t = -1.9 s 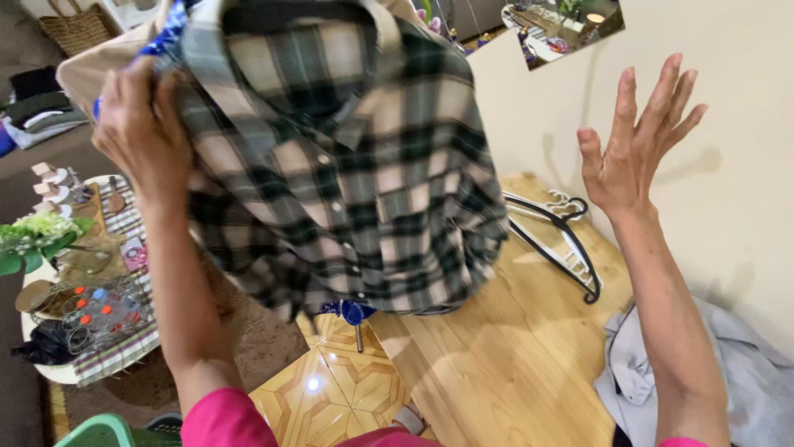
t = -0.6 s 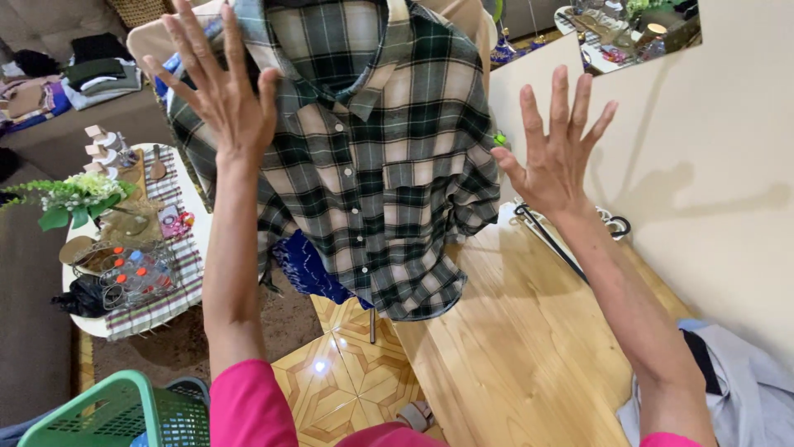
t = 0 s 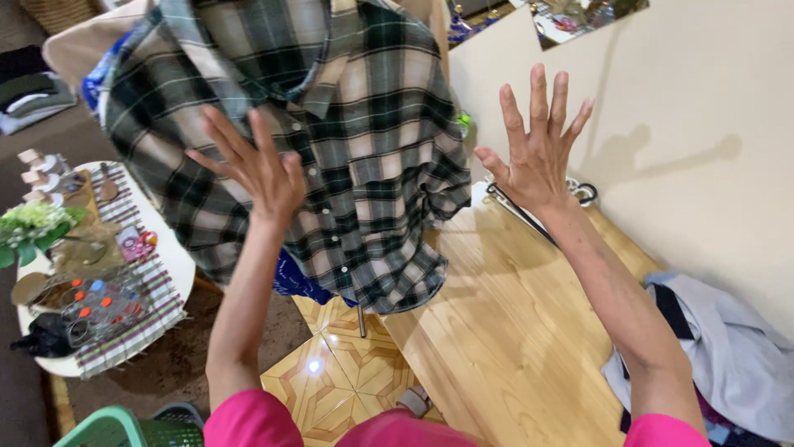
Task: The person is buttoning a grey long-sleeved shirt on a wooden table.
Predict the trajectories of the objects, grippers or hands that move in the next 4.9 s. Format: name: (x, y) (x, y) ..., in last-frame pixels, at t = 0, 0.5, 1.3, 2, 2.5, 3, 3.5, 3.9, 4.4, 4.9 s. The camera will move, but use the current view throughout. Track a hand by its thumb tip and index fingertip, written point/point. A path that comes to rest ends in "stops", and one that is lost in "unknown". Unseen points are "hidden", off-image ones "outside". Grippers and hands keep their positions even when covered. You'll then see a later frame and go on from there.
grey long-sleeved shirt with black collar: (726, 354) (726, 354) (726, 354) (726, 354) (785, 384) outside outside outside (607, 414) (569, 401)
left hand: (292, 154)/(254, 113) (468, 225)/(477, 200) (421, 256)/(428, 231) (509, 297)/(517, 277) (505, 304)/(508, 282) (536, 351)/(547, 319) (575, 390)/(593, 376) (527, 338)/(559, 335) (535, 306)/(536, 302) (510, 318)/(510, 311)
right hand: (477, 149)/(505, 89) (633, 217)/(692, 174) (756, 341)/outside (687, 398)/(705, 388) (704, 385)/(709, 385) outside outside outside outside (583, 393)/(598, 411)

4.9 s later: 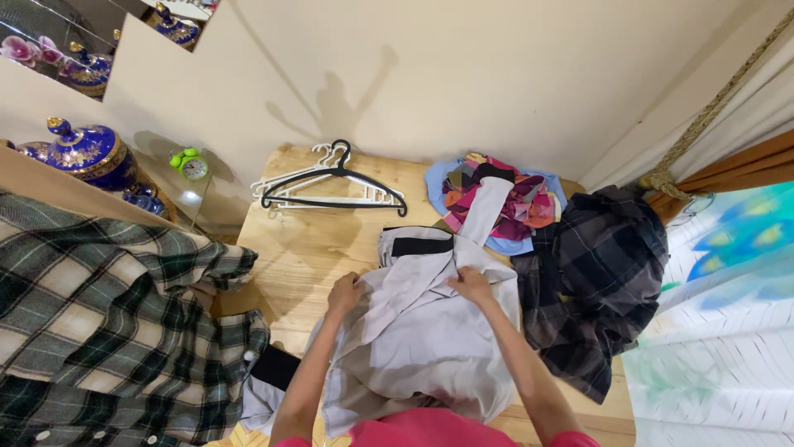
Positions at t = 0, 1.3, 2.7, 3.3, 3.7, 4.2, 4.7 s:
grey long-sleeved shirt with black collar: (422, 329) (444, 338) (505, 256) (449, 279) (438, 306) (435, 306) (421, 264)
left hand: (363, 284)/(359, 278) (393, 263)/(394, 262) (361, 216)/(350, 208) (316, 143)/(320, 129) (354, 272)/(350, 272) (369, 302)/(356, 295) (347, 250)/(333, 237)
right hand: (446, 281)/(462, 283) (509, 314)/(513, 314) (661, 256)/(689, 235) (629, 167)/(643, 146) (526, 272)/(530, 269) (503, 309)/(515, 318) (495, 268)/(498, 258)

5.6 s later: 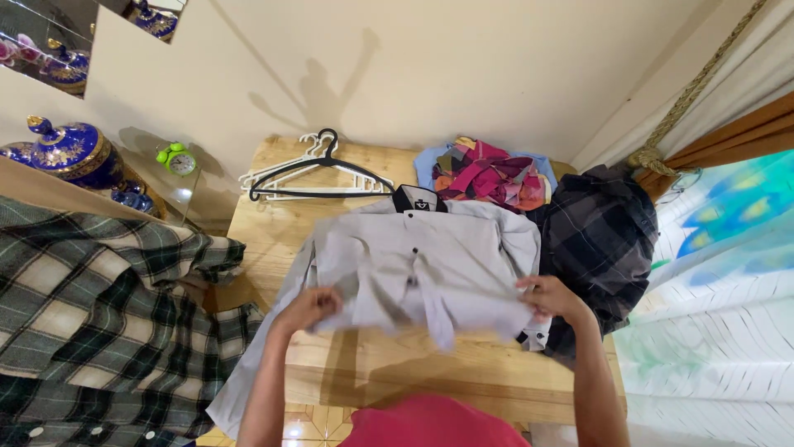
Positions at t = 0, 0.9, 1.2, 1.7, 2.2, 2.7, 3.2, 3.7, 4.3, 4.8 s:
grey long-sleeved shirt with black collar: (416, 267) (414, 288) (418, 288) (418, 288) (418, 289) (416, 289) stops
left hand: (335, 298)/(337, 296) (333, 291)/(332, 277) (393, 304)/(387, 302) (397, 315)/(391, 308) (415, 319)/(408, 319) (412, 317)/(407, 320) (413, 322)/(410, 321) (418, 322)/(414, 321) (399, 305)/(391, 308) (411, 284)/(406, 286)
right hand: (523, 291)/(519, 282) (497, 280)/(504, 259) (457, 306)/(468, 282) (462, 315)/(471, 293) (461, 315)/(470, 295) (423, 320)/(425, 317) (420, 325)/(421, 325) (424, 323)/(423, 320) (443, 314)/(437, 301) (436, 303)/(435, 297)

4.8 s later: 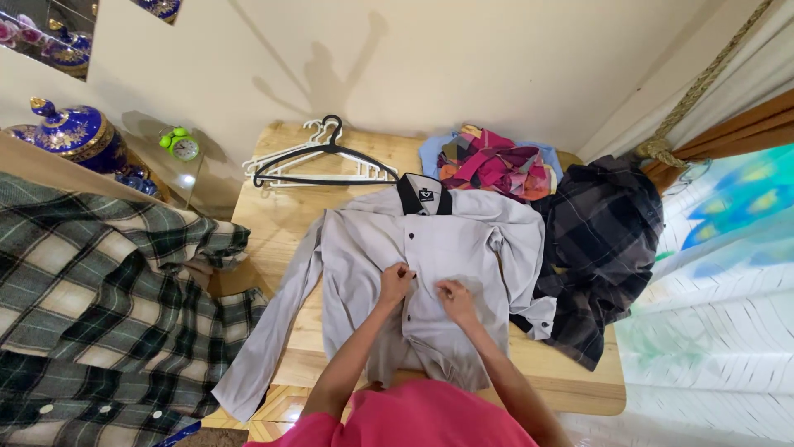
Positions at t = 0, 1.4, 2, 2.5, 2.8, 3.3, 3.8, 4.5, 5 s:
left hand: (414, 270)/(409, 272) (405, 305)/(404, 305) (409, 259)/(403, 255) (411, 269)/(410, 267) (414, 277)/(414, 277) (410, 278)/(412, 278) (412, 284)/(414, 286) (416, 267)/(409, 269) (424, 276)/(422, 280)
right hand: (439, 289)/(438, 283) (440, 277)/(432, 263) (447, 296)/(438, 280) (419, 275)/(419, 272) (422, 275)/(422, 279) (418, 279)/(420, 280) (428, 277)/(426, 265) (435, 300)/(433, 295) (427, 283)/(429, 280)

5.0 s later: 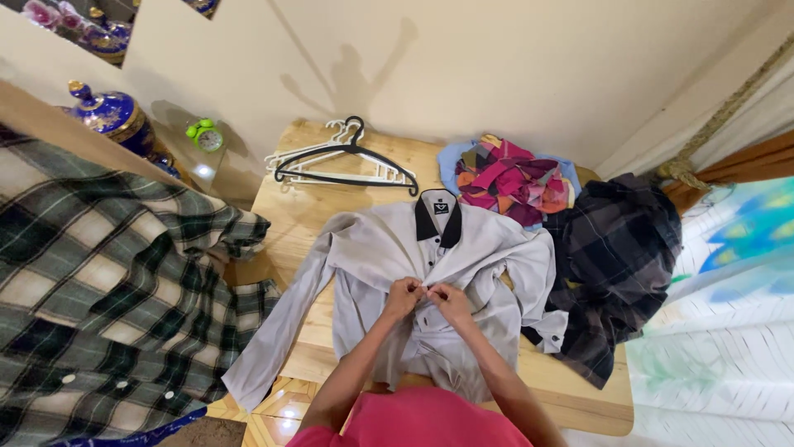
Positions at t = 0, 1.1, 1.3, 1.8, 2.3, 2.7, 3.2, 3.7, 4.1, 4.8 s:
grey long-sleeved shirt with black collar: (429, 283) (422, 286) (420, 289) (423, 293) (425, 317) (414, 321) (417, 337) (413, 346) (414, 299) (413, 298)
left hand: (425, 287)/(423, 290) (436, 303)/(433, 303) (431, 300)/(429, 300) (395, 278)/(393, 269) (350, 312)/(340, 307) (356, 263)/(339, 239) (336, 299)/(331, 297) (310, 309)/(308, 314) (348, 258)/(342, 242) (328, 208)/(325, 201)
right hand: (428, 293)/(430, 291) (439, 284)/(438, 292) (453, 290)/(456, 297) (518, 290)/(520, 287) (591, 280)/(593, 281) (475, 304)/(492, 276) (486, 318)/(487, 298) (486, 308)/(486, 300) (456, 251)/(459, 230) (466, 304)/(476, 281)

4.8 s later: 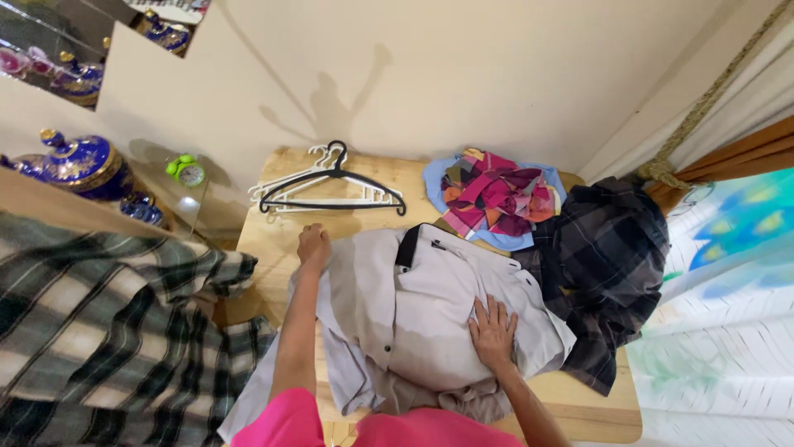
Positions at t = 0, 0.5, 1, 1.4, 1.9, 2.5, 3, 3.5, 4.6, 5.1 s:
grey long-sleeved shirt with black collar: (416, 317) (416, 317) (416, 317) (416, 317) (416, 317) (416, 317) (410, 331) (409, 335) (404, 336) (401, 335)
black plastic hanger: (334, 186) (334, 186) (333, 189) (337, 194) (341, 197) (423, 296) (416, 298) (443, 298) (496, 291) (495, 290)
left hand: (323, 231)/(320, 225) (336, 225)/(331, 205) (337, 219)/(335, 208) (336, 217)/(335, 215) (340, 220)/(340, 218) (405, 322)/(414, 308) (348, 317)/(328, 302) (317, 319)/(314, 314) (397, 295)/(378, 282) (376, 287)/(372, 276)
right hand: (469, 321)/(478, 297) (468, 324)/(476, 301) (469, 321)/(478, 299) (470, 321)/(478, 300) (471, 322)/(479, 300) (507, 300)/(500, 295) (474, 322)/(479, 311) (504, 316)/(509, 306) (565, 321)/(563, 309) (566, 320)/(566, 310)

